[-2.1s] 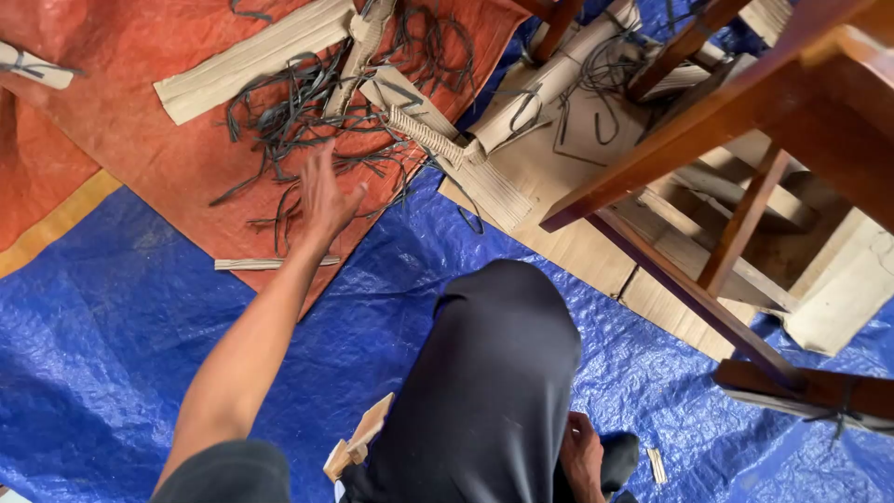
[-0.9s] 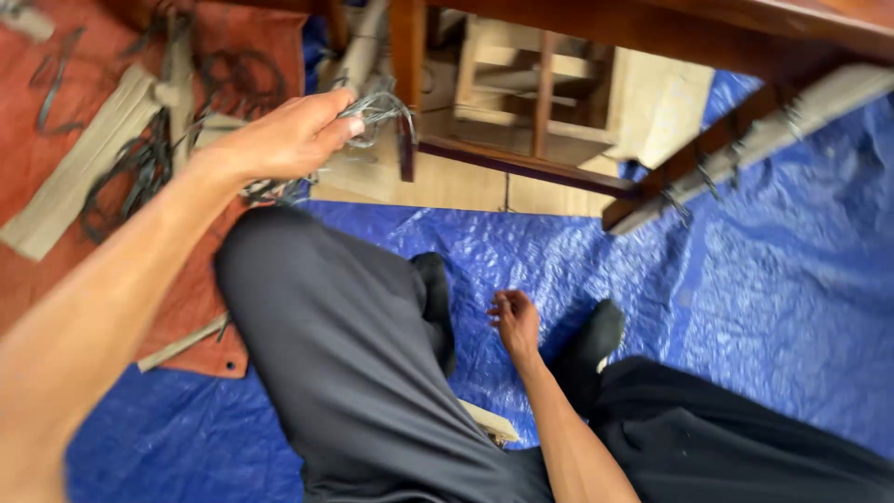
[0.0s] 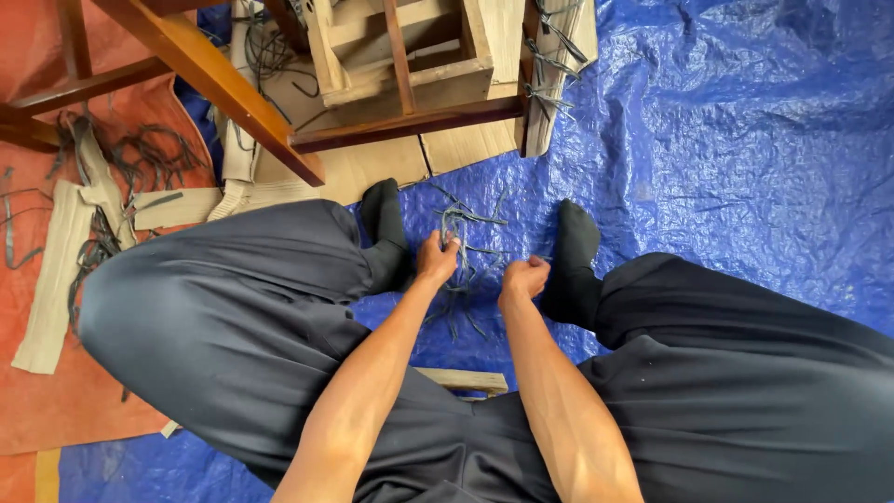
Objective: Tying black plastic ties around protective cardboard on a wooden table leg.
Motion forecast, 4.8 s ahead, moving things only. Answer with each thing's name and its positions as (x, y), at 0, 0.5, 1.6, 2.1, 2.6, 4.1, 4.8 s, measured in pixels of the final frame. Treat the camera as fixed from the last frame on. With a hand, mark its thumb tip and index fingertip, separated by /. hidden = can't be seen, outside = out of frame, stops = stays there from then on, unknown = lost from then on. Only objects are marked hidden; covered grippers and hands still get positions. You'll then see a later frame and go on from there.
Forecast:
black plastic tie: hidden hidden (507, 240) (546, 217) (540, 197) (539, 134) (510, 150)
left hand: (454, 241)/(451, 245) (444, 214)/(456, 212) (426, 218)/(422, 215) (474, 354)/(484, 256) unknown
right hand: (528, 261)/(532, 259) (506, 233)/(503, 225) (484, 244)/(478, 250) (534, 230)/(522, 224) (530, 215)/(518, 208) (554, 125)/(556, 125) (531, 159)/(529, 165)

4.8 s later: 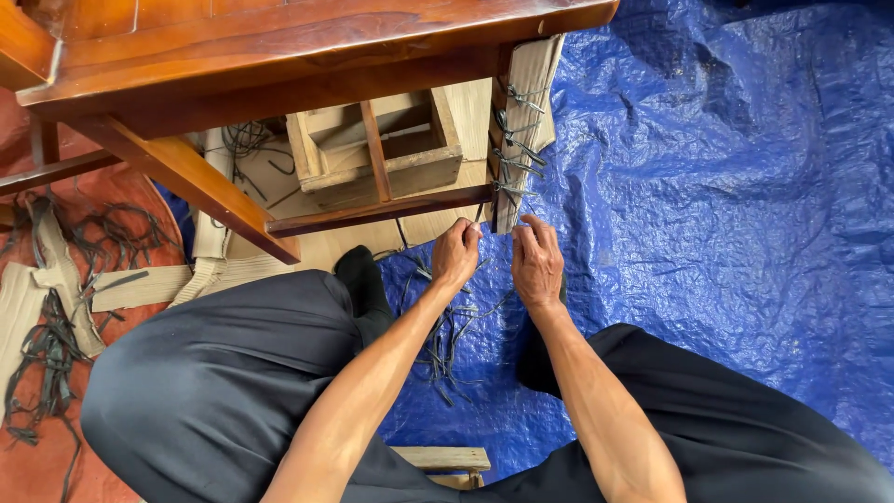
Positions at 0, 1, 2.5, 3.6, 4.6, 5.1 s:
left hand: (476, 227)/(480, 239) (491, 244)/(489, 252) (492, 216)/(487, 226) (481, 204)/(480, 207) (491, 214)/(489, 213) (494, 214)/(490, 216)
right hand: (517, 231)/(516, 236) (495, 228)/(487, 223) (497, 223)/(500, 229) (507, 214)/(503, 218) (489, 229)/(483, 229) (495, 222)/(494, 226)

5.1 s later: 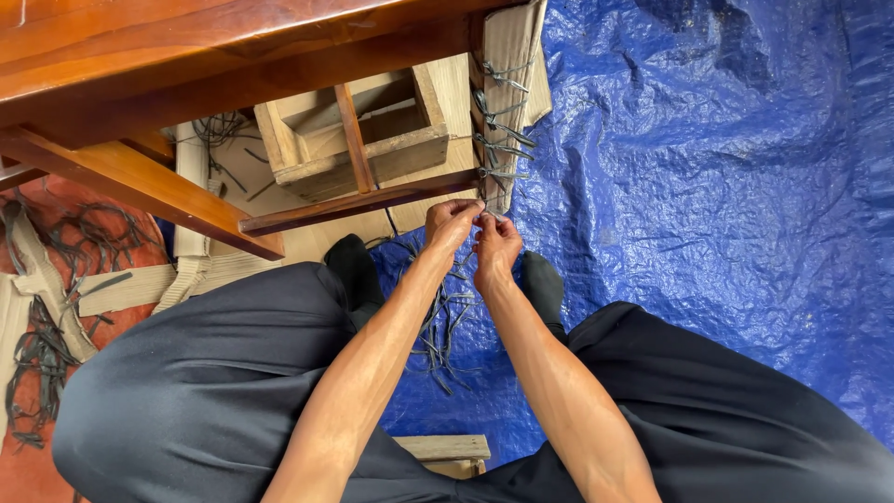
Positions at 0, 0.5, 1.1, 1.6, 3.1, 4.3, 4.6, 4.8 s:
black plastic tie: hidden hidden hidden hidden (457, 283) (503, 194) (495, 199) (491, 203)
left hand: (483, 204)/(480, 206) (479, 208)/(478, 205) (478, 208)/(481, 202) (478, 207)/(480, 204) (445, 308)/(445, 308) (476, 192)/(481, 164) (440, 205)/(451, 186) (459, 205)/(464, 214)
right hand: (484, 212)/(484, 217) (489, 208)/(484, 209) (491, 206)/(482, 208) (493, 206)/(484, 208) (459, 286)/(459, 286) (519, 185)/(511, 183) (517, 188)/(510, 188) (521, 203)/(516, 207)

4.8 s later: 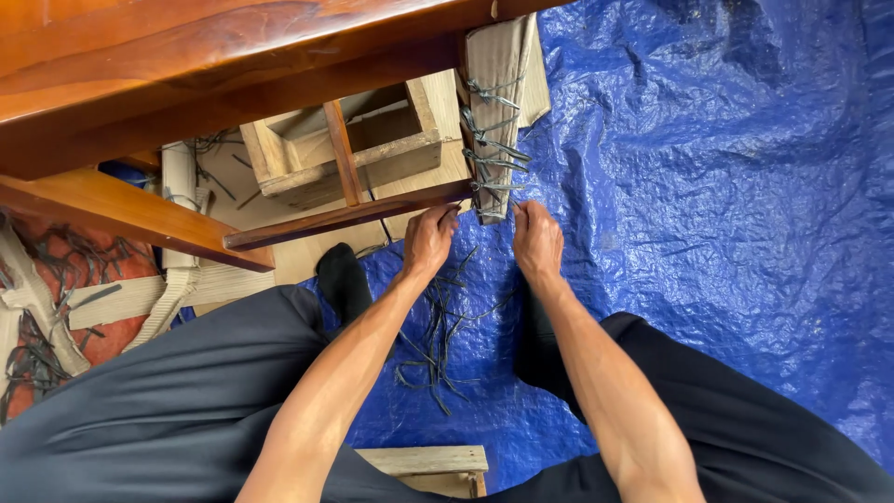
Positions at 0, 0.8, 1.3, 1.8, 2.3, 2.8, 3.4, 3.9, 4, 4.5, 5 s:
black plastic tie: (487, 211) (469, 217) (474, 225) (474, 221) (479, 213) (483, 216) (474, 212) (484, 209) stops
left hand: (455, 213)/(460, 221) (449, 243)/(461, 246) (455, 251)/(470, 251) (465, 240)/(470, 247) (463, 219)/(472, 217) (479, 217)/(477, 226) (465, 204)/(461, 210) (463, 202)/(458, 205) (463, 201)/(458, 205) (484, 213)/(480, 210) (479, 213)/(480, 216)
right hand: (518, 211)/(513, 214) (481, 236)/(483, 239) (482, 228)/(477, 225) (475, 235)/(468, 227) (477, 231)/(478, 228) (481, 225)/(481, 228) (501, 222)/(500, 227) (495, 217)/(494, 218) (495, 216)/(492, 220) (492, 219)/(489, 221) (485, 226)/(478, 228)

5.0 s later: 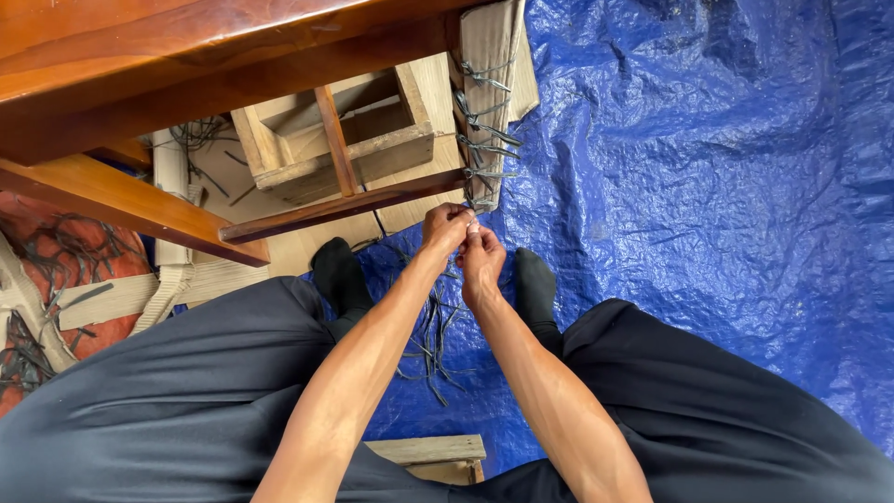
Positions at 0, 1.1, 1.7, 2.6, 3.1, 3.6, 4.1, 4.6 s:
black plastic tie: hidden hidden hidden (452, 283) (435, 311) (422, 304) hidden hidden
left hand: (470, 216)/(471, 218) (471, 222)/(468, 220) (463, 215)/(463, 213) (422, 332)/(412, 321) (436, 335)/(438, 330) outside (178, 382)/(166, 372) (165, 332)/(159, 332)
right hand: (476, 228)/(469, 230) (482, 219)/(475, 224) (489, 219)/(480, 225) (466, 299)/(462, 299) (433, 309)/(434, 310) (422, 318)/(420, 319) (407, 376)/(413, 374) (413, 338)/(422, 341)

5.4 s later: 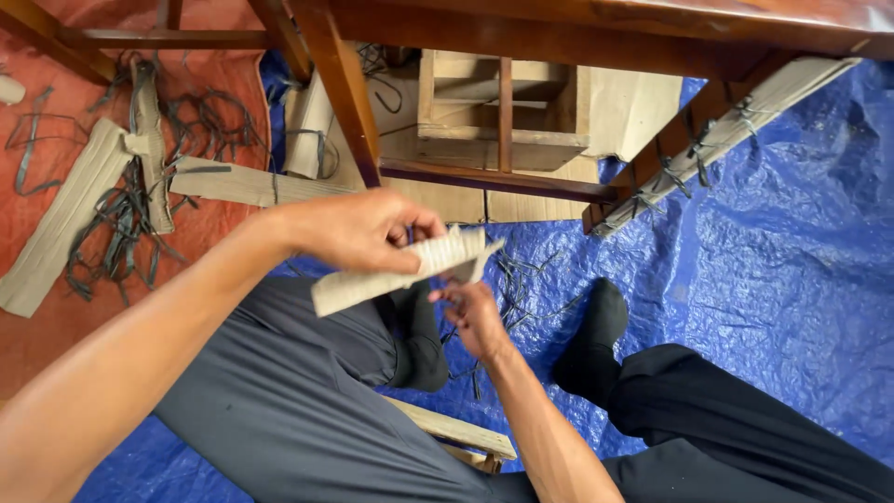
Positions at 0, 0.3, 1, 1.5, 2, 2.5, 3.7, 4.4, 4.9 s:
black plastic tie: (454, 330) (516, 284) (541, 264) (541, 274) (514, 246) (502, 230) (498, 247) (469, 191) (463, 232)
bent corrugated cardboard strip: (426, 261) (481, 178) (504, 179) (504, 180) (508, 175) (508, 175) (497, 172) (486, 179) (490, 180)
left hand: (405, 269)/(422, 263) (450, 194)/(462, 193) (458, 165)/(468, 158) (466, 182)/(475, 166) (491, 204)/(515, 199) (490, 220)/(483, 221) (461, 178)/(467, 156) (469, 187)/(463, 170) (470, 162)/(466, 162)
right hand: (451, 289)/(444, 283) (539, 248)/(533, 243) (601, 206)/(599, 204) (580, 217)/(579, 213) (524, 230)/(504, 241) (509, 235)/(502, 239) (497, 258)/(497, 260) (469, 187)/(473, 194) (463, 198)/(464, 202)

